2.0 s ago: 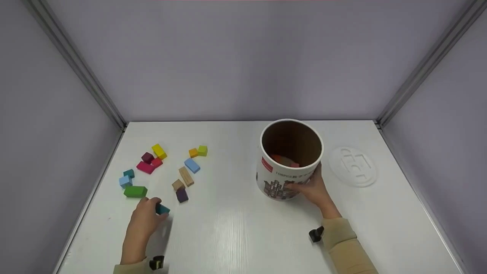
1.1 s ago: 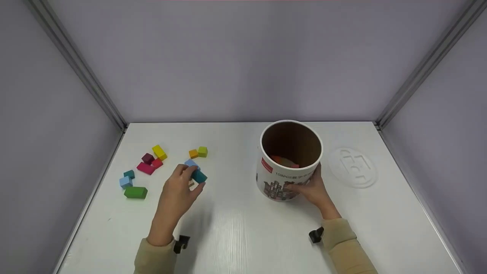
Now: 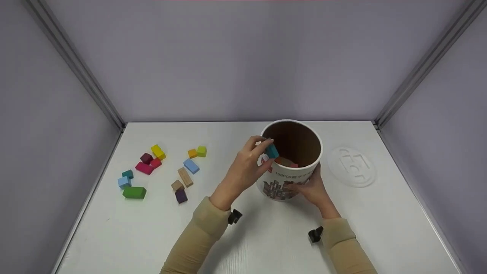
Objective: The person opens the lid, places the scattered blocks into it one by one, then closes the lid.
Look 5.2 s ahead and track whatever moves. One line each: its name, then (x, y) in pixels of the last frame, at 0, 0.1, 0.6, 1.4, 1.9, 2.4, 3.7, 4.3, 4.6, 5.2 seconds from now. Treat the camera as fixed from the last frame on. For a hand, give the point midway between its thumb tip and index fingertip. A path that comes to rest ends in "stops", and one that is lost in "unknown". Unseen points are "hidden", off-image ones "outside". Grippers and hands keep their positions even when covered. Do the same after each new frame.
dark purple block: (181, 196) (181, 196) (181, 196) (181, 196) (181, 196) hidden (182, 200) (184, 200) (186, 199) (202, 179)
left hand: (272, 151) (275, 149) (279, 144) (265, 156) (229, 168) (201, 180) (183, 198) (184, 198) (185, 197) (203, 180)

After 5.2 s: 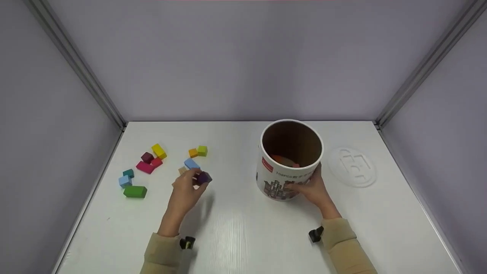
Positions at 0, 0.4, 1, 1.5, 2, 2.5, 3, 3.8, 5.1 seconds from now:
dark purple block: (203, 178) (228, 161) (248, 147) (263, 138) (276, 143) hidden hidden hidden hidden
left hand: (203, 179) (227, 161) (248, 148) (262, 138) (273, 139) (257, 154) (217, 168) (181, 173) (183, 188)

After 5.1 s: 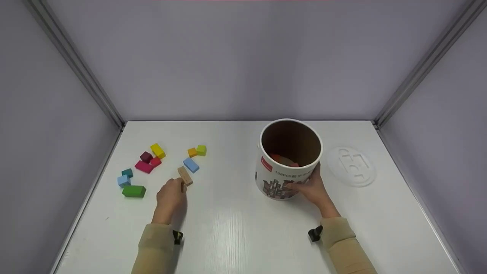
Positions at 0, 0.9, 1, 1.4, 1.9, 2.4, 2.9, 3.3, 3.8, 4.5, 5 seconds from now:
small natural wood cube: (183, 186) (198, 168) (200, 166) (223, 150) (269, 136) (282, 138) hidden hidden hidden hidden hidden
left hand: (182, 188) (199, 168) (201, 166) (224, 150) (268, 136) (283, 139) (273, 142) (237, 149) (199, 164) (189, 174) (185, 174)

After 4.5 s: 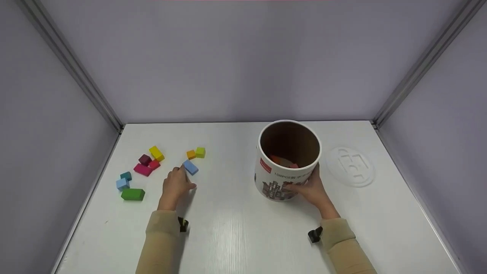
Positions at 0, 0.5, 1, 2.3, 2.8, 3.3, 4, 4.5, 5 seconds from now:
long natural wood block: hidden (187, 179) (187, 179) (214, 150) (246, 144) (275, 142) hidden hidden hidden
left hand: (188, 176) (184, 176) (184, 178) (214, 150) (249, 144) (277, 142) (262, 142) (226, 154) (200, 164)

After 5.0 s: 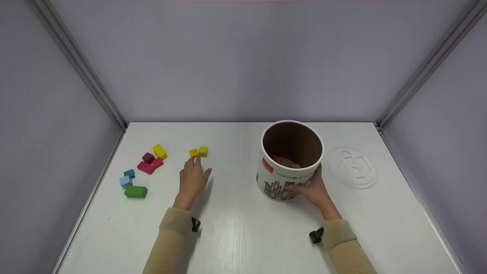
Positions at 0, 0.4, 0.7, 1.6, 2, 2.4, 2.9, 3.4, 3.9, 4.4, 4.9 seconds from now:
light blue rectangular block: (192, 166) (192, 166) (194, 166) (195, 173) (196, 173) (203, 160) (231, 147) (260, 143) (273, 146) (279, 148) hidden
left hand: (203, 163) (196, 168) (195, 170) (194, 175) (196, 173) (203, 162) (230, 150) (259, 146) (273, 150) (279, 152) (269, 146)

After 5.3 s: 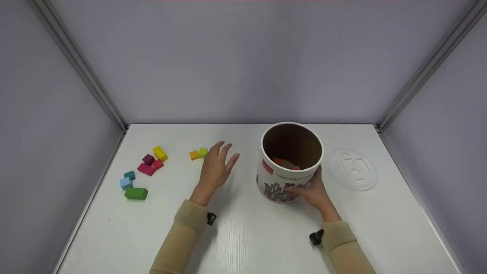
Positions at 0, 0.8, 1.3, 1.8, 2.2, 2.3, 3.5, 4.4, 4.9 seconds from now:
lime green cube: (202, 153) (202, 153) (205, 153) (206, 159) (209, 168) (210, 169) (230, 155) (258, 145) (274, 148)
left hand: (234, 149) (210, 159) (210, 160) (207, 164) (204, 168) (204, 169) (230, 155) (256, 148) (274, 150)

